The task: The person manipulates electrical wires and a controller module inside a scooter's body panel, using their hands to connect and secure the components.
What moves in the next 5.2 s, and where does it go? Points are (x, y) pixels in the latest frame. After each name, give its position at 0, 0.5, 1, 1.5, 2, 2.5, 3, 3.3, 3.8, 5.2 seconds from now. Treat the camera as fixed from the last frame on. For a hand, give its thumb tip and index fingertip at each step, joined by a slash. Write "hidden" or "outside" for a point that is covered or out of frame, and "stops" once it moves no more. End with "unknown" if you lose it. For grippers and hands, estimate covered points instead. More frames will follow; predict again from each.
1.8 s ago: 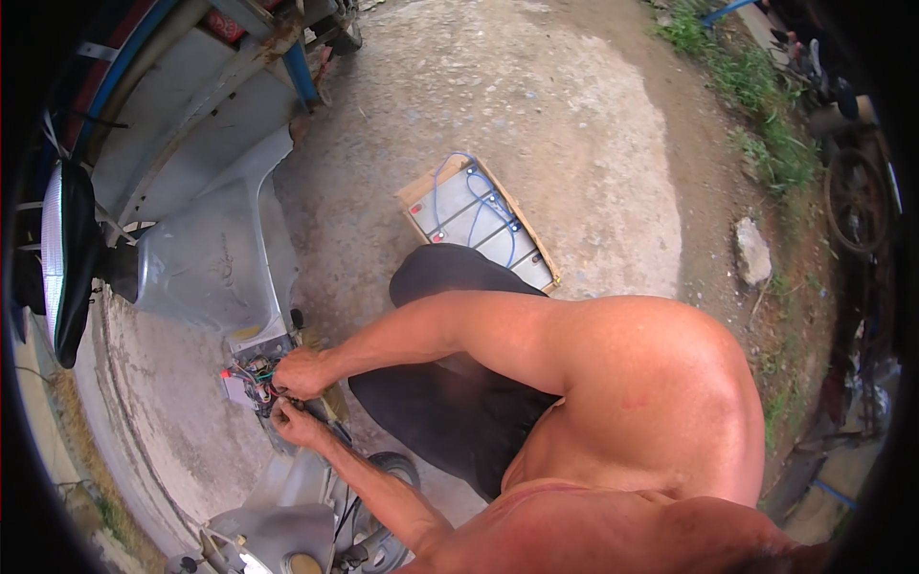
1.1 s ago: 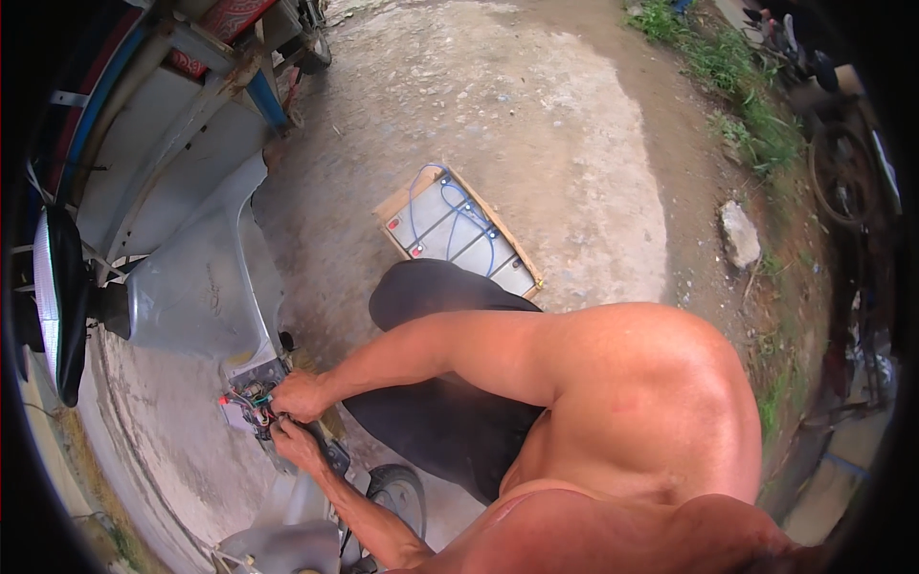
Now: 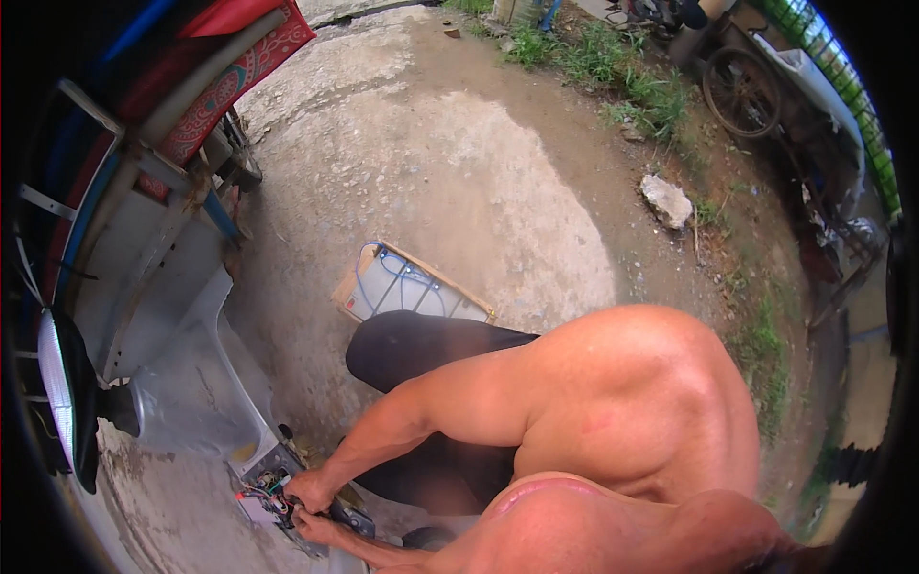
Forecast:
strip of black electrical tape: hidden hidden (304, 494) (298, 317) (337, 259) (347, 288) (337, 293) (355, 292) (345, 309) (311, 398)
left hand: (294, 499)/(299, 497) (297, 519)/(303, 517) (284, 515)/(292, 512) (283, 511)/(284, 507) (279, 510)/(279, 508) (286, 497)/(281, 494) (296, 482)/(293, 482) (300, 493)/(297, 495) (297, 492)/(293, 487) (297, 501)/(292, 499)
right hand: (308, 513)/(299, 504) (308, 522)/(302, 508) (301, 486)/(312, 485) (303, 322)/(303, 316) (340, 257)/(340, 254) (332, 276)/(319, 274) (340, 293)/(332, 290) (346, 286)/(350, 278) (314, 313)/(316, 301) (295, 496)/(283, 488)

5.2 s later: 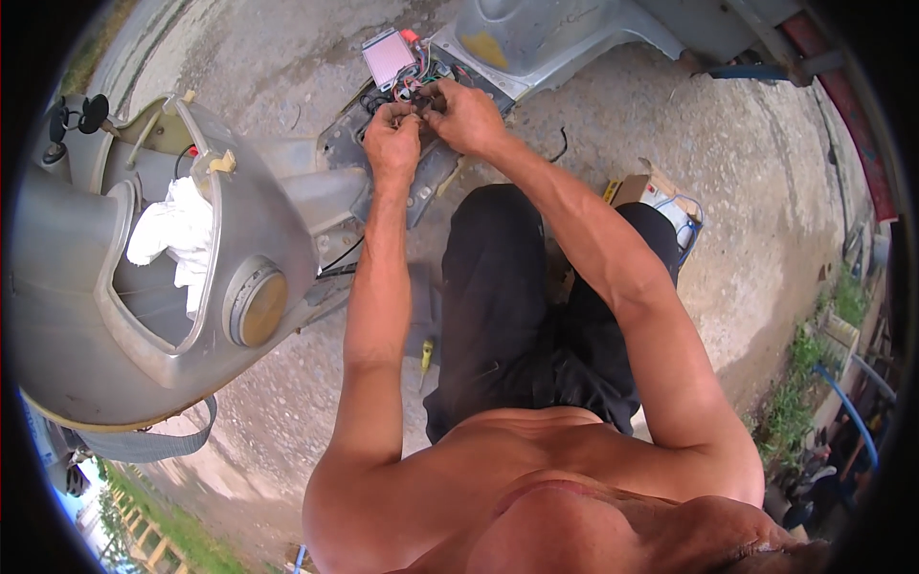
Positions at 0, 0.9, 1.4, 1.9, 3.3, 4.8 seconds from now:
left hand: (412, 115)/(413, 108) (391, 123)/(391, 117) (378, 116)/(376, 108) (430, 127)/(422, 117) (417, 125)/(410, 120) (422, 126)/(417, 114)

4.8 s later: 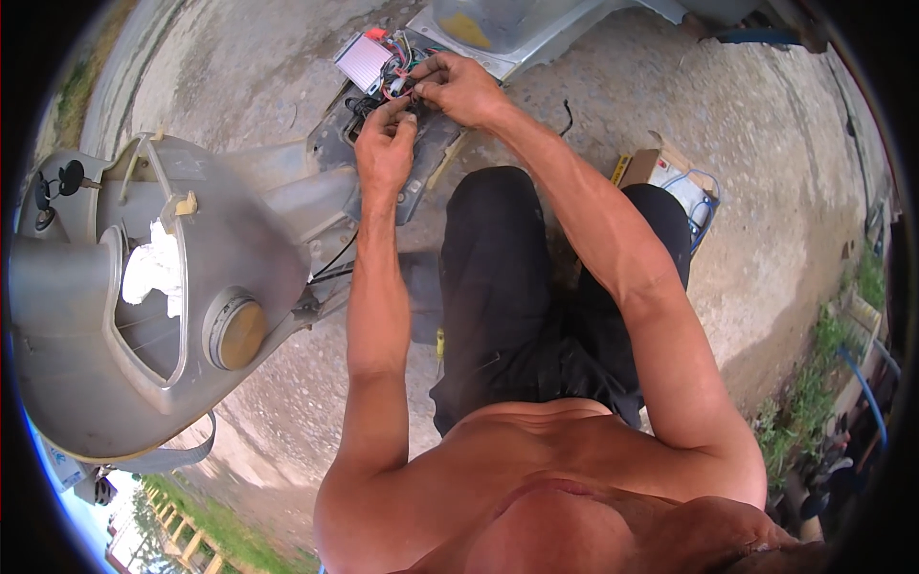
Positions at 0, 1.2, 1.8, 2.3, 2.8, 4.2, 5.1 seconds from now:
left hand: (409, 115)/(404, 103) (392, 112)/(392, 111) (417, 113)/(409, 102) (413, 114)/(412, 106) (410, 97)/(415, 101) (387, 116)/(389, 114) (372, 98)/(370, 93)
right hand: (420, 89)/(419, 78) (414, 91)/(415, 75) (421, 91)/(417, 78) (423, 106)/(414, 84) (419, 110)/(418, 84) (408, 118)/(420, 113) (398, 113)/(401, 110)

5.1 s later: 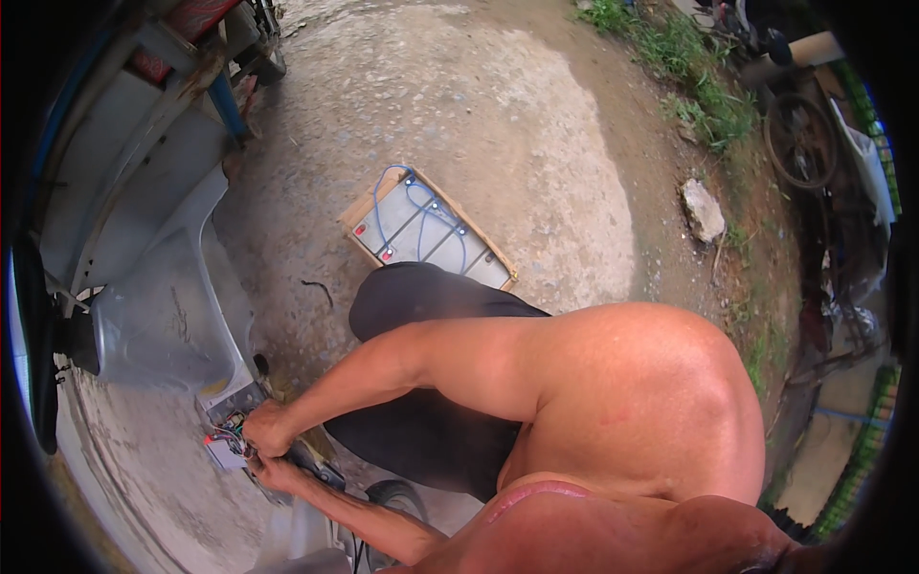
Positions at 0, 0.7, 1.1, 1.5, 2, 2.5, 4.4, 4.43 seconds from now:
right hand: (267, 447)/(267, 441) (276, 444)/(269, 442) (282, 446)/(271, 436) (277, 449)/(270, 439) (275, 442)/(273, 434) (291, 451)/(288, 443) (270, 435)/(260, 428) (273, 438)/(262, 435)

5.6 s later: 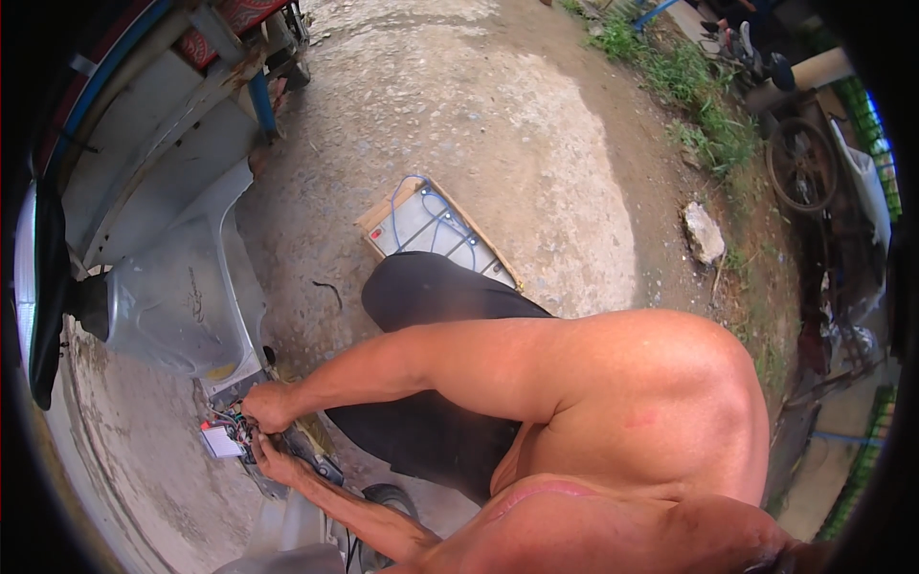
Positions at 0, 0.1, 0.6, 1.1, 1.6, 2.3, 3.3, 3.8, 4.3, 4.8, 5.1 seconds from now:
left hand: (259, 435)/(256, 427) (258, 437)/(256, 428) (258, 439)/(257, 433) (258, 440)/(255, 436) (258, 438)/(258, 433) (261, 434)/(257, 426) (250, 442)/(251, 437) (255, 456)/(253, 449) (252, 453)/(252, 444) (248, 484)/(253, 473) (269, 464)/(257, 457)
right hand: (265, 430)/(259, 423) (265, 430)/(261, 423) (265, 432)/(266, 423) (273, 437)/(270, 428) (268, 434)/(265, 424) (253, 436)/(264, 433) (262, 441)/(259, 432) (262, 448)/(266, 442) (265, 452)/(266, 441) (253, 431)/(258, 428) (263, 445)/(263, 438)

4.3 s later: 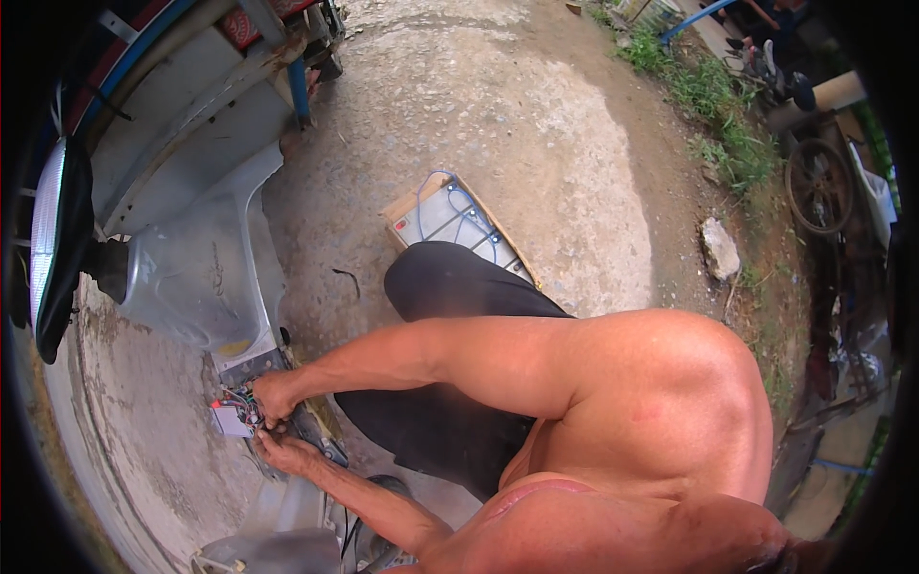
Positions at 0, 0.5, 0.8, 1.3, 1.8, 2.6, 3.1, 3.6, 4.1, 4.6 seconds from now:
left hand: (258, 433)/(258, 424) (250, 464)/(256, 453) (274, 445)/(263, 436) (285, 413)/(288, 414) (271, 418)/(274, 417) (271, 415)/(274, 414) (269, 413)/(273, 416) (269, 412)/(269, 407) stops
right hand: (271, 432)/(273, 421) (261, 410)/(267, 408) (270, 424)/(271, 418) (281, 408)/(274, 397) (281, 419)/(277, 410) (274, 406)/(270, 410) (277, 411)/(267, 411) (278, 412)/(271, 409) stops

